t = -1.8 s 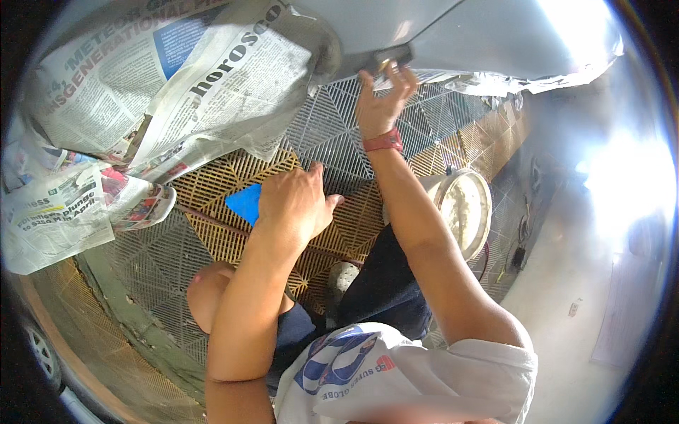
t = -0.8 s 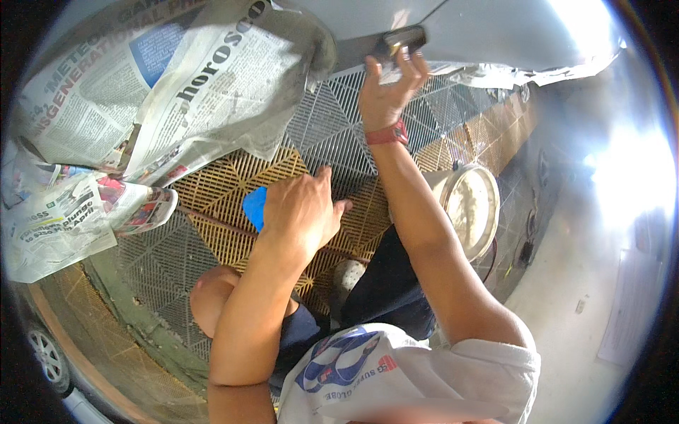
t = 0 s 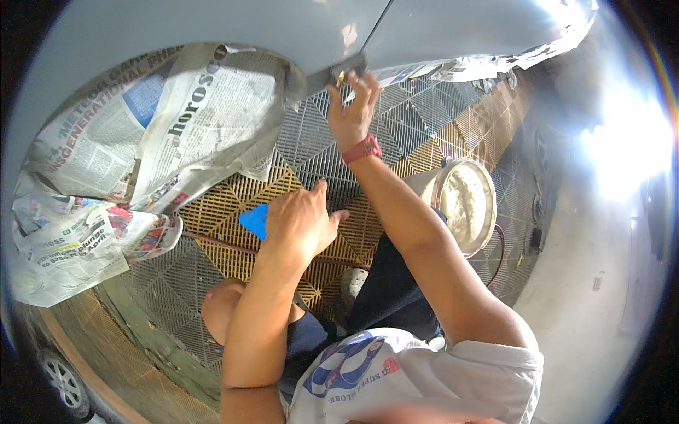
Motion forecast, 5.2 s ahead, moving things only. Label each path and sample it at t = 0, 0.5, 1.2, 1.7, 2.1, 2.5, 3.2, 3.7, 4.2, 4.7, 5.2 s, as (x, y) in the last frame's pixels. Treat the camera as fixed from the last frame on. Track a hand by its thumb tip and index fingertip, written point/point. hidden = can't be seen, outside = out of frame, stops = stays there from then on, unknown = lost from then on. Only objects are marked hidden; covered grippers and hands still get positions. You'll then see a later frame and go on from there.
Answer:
dark sandpaper-wrapped sanding block: (348, 71) (356, 33) (346, 68) (359, 14) (358, 5) outside (366, 44) (372, 39) (326, 65) (398, 95) (422, 106)
blue cloth: (256, 220) (256, 221) (257, 221) (252, 224) (257, 221) (257, 222) (260, 223) (257, 221) (313, 197) hidden (284, 44)
left hand: (344, 214)/(315, 188) (337, 211)/(309, 189) (337, 213)/(307, 193) (338, 214)/(308, 192) (344, 213)/(314, 188) (340, 212)/(313, 190) (338, 212)/(311, 194) (339, 210)/(310, 192) (334, 196)/(314, 166) unknown
right hand: (331, 84)/(353, 68) (329, 63)/(351, 44) (328, 83)/(346, 64) (327, 47)/(353, 25) (326, 43)/(350, 14) (329, 25)/outside (333, 68)/(360, 51) (341, 62)/(371, 44) (326, 82)/(330, 62) (388, 100)/(402, 91) (423, 104)/(429, 100)

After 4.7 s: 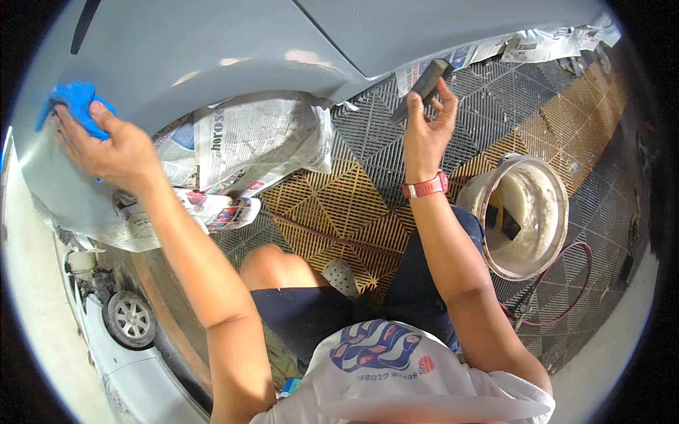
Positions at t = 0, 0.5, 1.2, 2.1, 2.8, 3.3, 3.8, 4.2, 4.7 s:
dark sandpaper-wrapped sanding block: (423, 87) (453, 96) (461, 98) (385, 131) (355, 146) (378, 87) (373, 82) (358, 60) (328, 51)
blue cloth: (76, 106) (267, 78) (345, 144) (360, 139) (339, 202) (302, 202) (280, 224) (287, 219) (302, 212)
left hand: (95, 98)/(60, 107) (299, 73)/(311, 32) (347, 137)/(331, 120) (368, 150)/(362, 116) (366, 198)/(352, 168) (356, 210)/(345, 180) (339, 228)/(325, 189) (346, 228)/(333, 192) (354, 217)/(347, 198)
right hand: (410, 95)/(431, 82) (447, 95)/(465, 88) (463, 95)/(475, 93) (389, 114)/(387, 110) (348, 167)/(361, 141) (365, 97)/(383, 79) (361, 94)/(368, 79) (347, 84)/(350, 67) (329, 71)/(316, 54)

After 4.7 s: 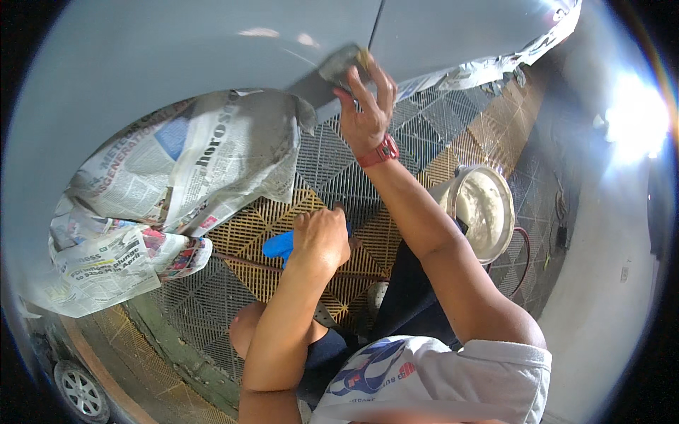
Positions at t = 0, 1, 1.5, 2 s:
dark sandpaper-wrapped sanding block: (344, 67) (160, 24) (290, 35) (359, 71)
left hand: (342, 241)/(329, 223) (352, 232)/(329, 209) stops
right hand: (332, 87)/(339, 67) (233, 47)/(173, 40) (232, 30)/(187, 2) (343, 93)/(360, 73)

